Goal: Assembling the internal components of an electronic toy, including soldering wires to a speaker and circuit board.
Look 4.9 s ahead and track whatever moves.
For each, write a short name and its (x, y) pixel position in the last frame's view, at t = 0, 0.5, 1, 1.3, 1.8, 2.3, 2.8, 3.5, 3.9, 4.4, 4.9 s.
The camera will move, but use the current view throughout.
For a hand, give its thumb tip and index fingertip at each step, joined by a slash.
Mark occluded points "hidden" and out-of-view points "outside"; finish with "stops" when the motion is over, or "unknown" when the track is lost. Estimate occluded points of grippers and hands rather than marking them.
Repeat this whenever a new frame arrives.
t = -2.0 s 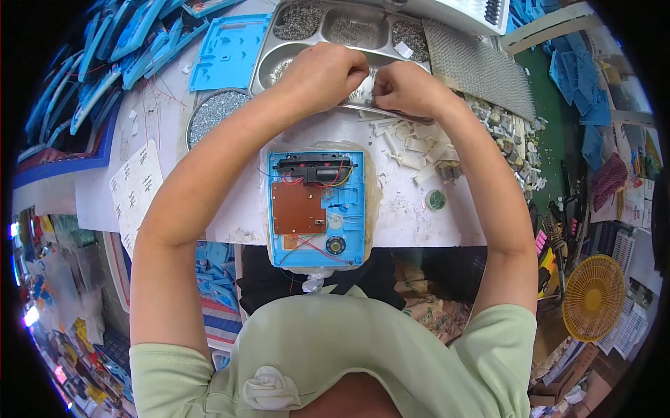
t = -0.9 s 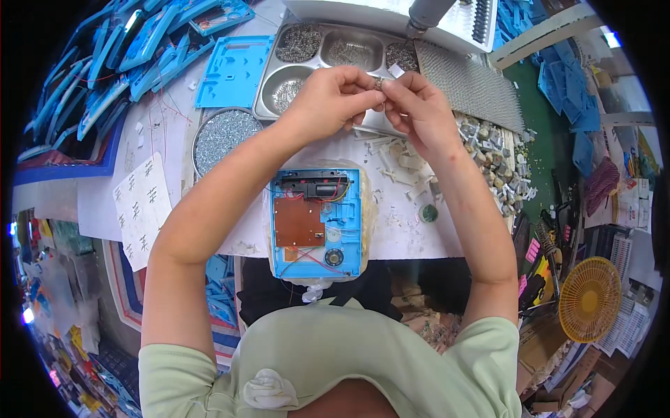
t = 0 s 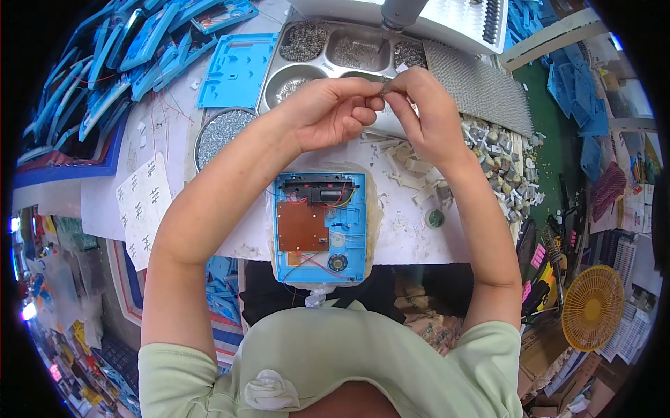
tiny tangled metal springs: (383, 90) (379, 82) (380, 99) hidden hidden hidden (398, 95) hidden hidden hidden hidden
left hand: (375, 85)/(377, 91) (366, 75)/(368, 86) (377, 107)/(368, 100) (380, 110)/(374, 120) (381, 97)/(377, 110) (371, 104)/(369, 99) (391, 99)/(393, 89) (380, 112)/(375, 107) (404, 96)/(412, 105) (383, 100)/(372, 93) (402, 99)/(399, 95)
right hand: (392, 90)/(393, 89) (386, 91)/(392, 88) (378, 88)/(387, 112) (396, 90)/(397, 86) (390, 85)/(387, 105) (403, 109)/(407, 107) (405, 100)/(409, 99) (405, 104)/(408, 103) (414, 97)/(407, 92) (411, 95)/(412, 93) (412, 82)/(405, 89)

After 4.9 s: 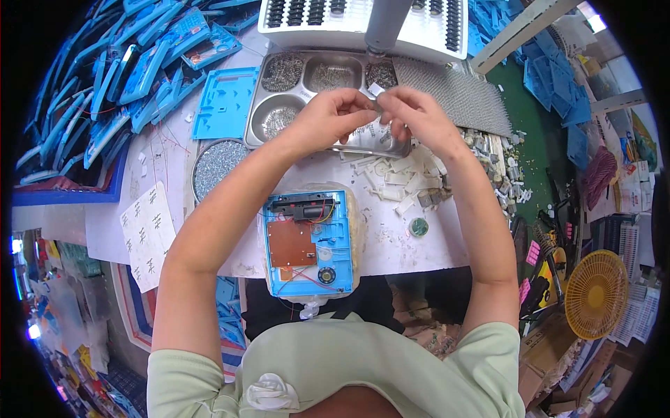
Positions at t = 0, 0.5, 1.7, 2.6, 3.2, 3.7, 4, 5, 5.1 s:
left hand: (374, 117)/(372, 114) (371, 110)/(372, 116) (361, 104)/(354, 122) (357, 122)/(349, 121) (352, 122)/(359, 117) (359, 84)/(345, 108) (371, 108)/(350, 128) (363, 129)/(335, 134) (358, 127)/(332, 132)
right hand: (381, 100)/(377, 107) (378, 91)/(380, 102) (367, 107)/(376, 120) (370, 108)/(373, 125) (361, 108)/(366, 135) (370, 99)/(376, 93) (380, 129)/(376, 123) (379, 132)/(372, 121) (383, 133)/(374, 122)

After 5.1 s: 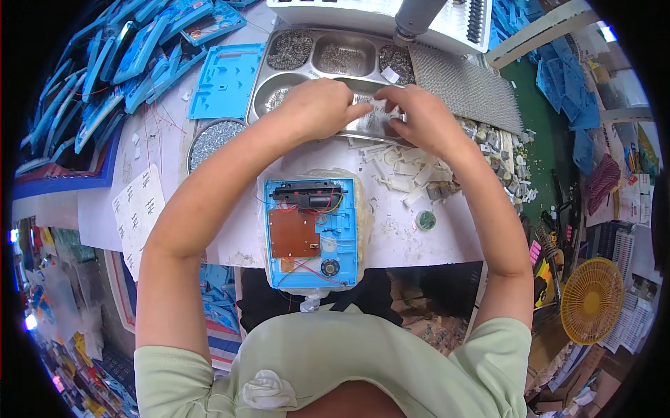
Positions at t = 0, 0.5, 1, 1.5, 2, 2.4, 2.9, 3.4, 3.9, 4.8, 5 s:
left hand: (368, 111)/(339, 115) (366, 101)/(353, 102) (368, 110)/(357, 107) (367, 117)/(363, 108) (368, 89)/(363, 124) (378, 112)/(370, 110) (364, 74)/(359, 97) (345, 99)/(334, 100) (361, 97)/(352, 101) (374, 95)/(376, 110) (379, 97)/(381, 115)
right hand: (394, 120)/(385, 107) (397, 120)/(397, 110) (384, 112)/(391, 107) (383, 111)/(386, 129) (392, 111)/(398, 104) (395, 97)/(396, 112) (410, 84)/(414, 74) (369, 99)/(373, 95) (372, 105)/(374, 90) (389, 99)/(390, 97) (394, 102)/(400, 91)

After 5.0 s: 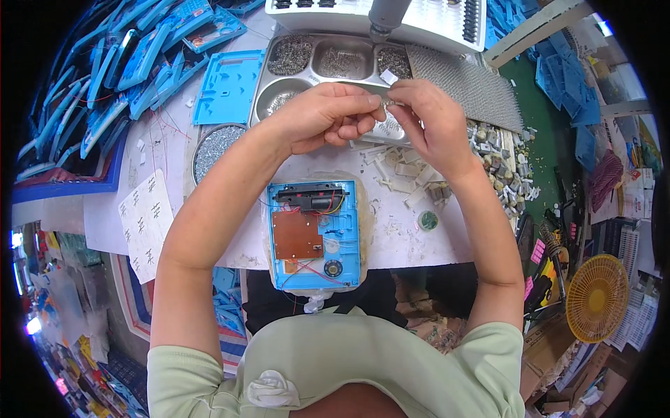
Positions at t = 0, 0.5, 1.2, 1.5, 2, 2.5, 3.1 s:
tiny tangled metal springs: (385, 103) hidden hidden hidden (391, 89) hidden hidden
left hand: (377, 101)/(380, 118) (383, 107)/(378, 114) (378, 95)/(362, 112) (385, 83)/(364, 106) (385, 70)/(371, 92) (370, 75)/(358, 91) (357, 122)/(349, 124)
right hand: (393, 105)/(398, 94) (393, 92)/(393, 120) (400, 105)/(403, 96) (393, 76)/(393, 108) (402, 89)/(402, 89) (375, 76)/(375, 87) (369, 100)/(368, 114)

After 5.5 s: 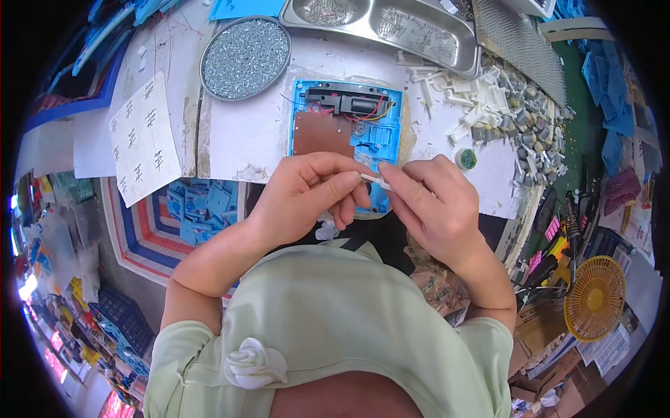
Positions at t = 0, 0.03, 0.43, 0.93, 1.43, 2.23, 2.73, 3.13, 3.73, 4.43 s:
white plastic lever piece: (377, 181) (377, 181) (372, 178) (389, 222) (462, 197) (374, 165) (377, 177) (376, 178) (373, 165) (374, 168)
left hand: (350, 175)/(368, 175) (351, 174)/(369, 175) (355, 174)/(370, 173) (380, 209)/(382, 231) (354, 169)/(354, 161) (351, 146)/(346, 141) (361, 156)/(361, 148) (361, 151)/(359, 143) (351, 143)/(348, 137) (346, 145)/(345, 136)
right hand: (396, 194)/(387, 168) (397, 194)/(387, 167) (403, 197)/(386, 164) (410, 236)/(400, 206) (472, 209)/(456, 183) (393, 182)/(393, 167) (389, 194)/(394, 179) (387, 195)/(391, 180) (390, 178)/(393, 162) (403, 207)/(410, 176)

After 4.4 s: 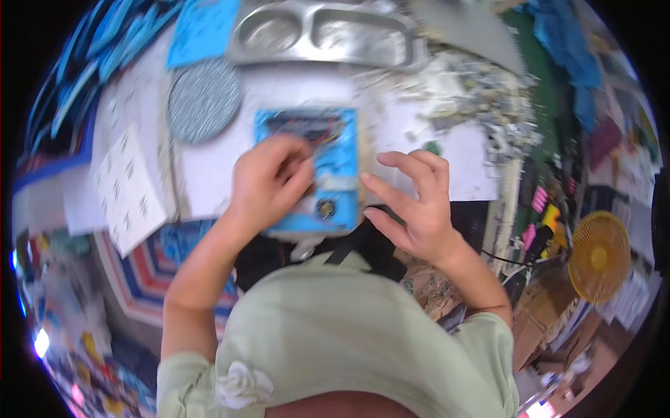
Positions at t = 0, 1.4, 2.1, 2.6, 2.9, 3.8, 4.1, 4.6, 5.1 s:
small gray plastic latch piece: hidden hidden hidden (455, 143) (442, 166) (466, 150) (464, 147) (461, 148) (440, 147)
right hand: (372, 211)/(369, 181) (493, 119)/(509, 112) (500, 147)/(521, 128) (444, 169)/(463, 129) (436, 185)/(442, 140) (456, 160)/(470, 140) (454, 159)/(468, 139) (453, 158)/(467, 139) (440, 163)/(441, 137)

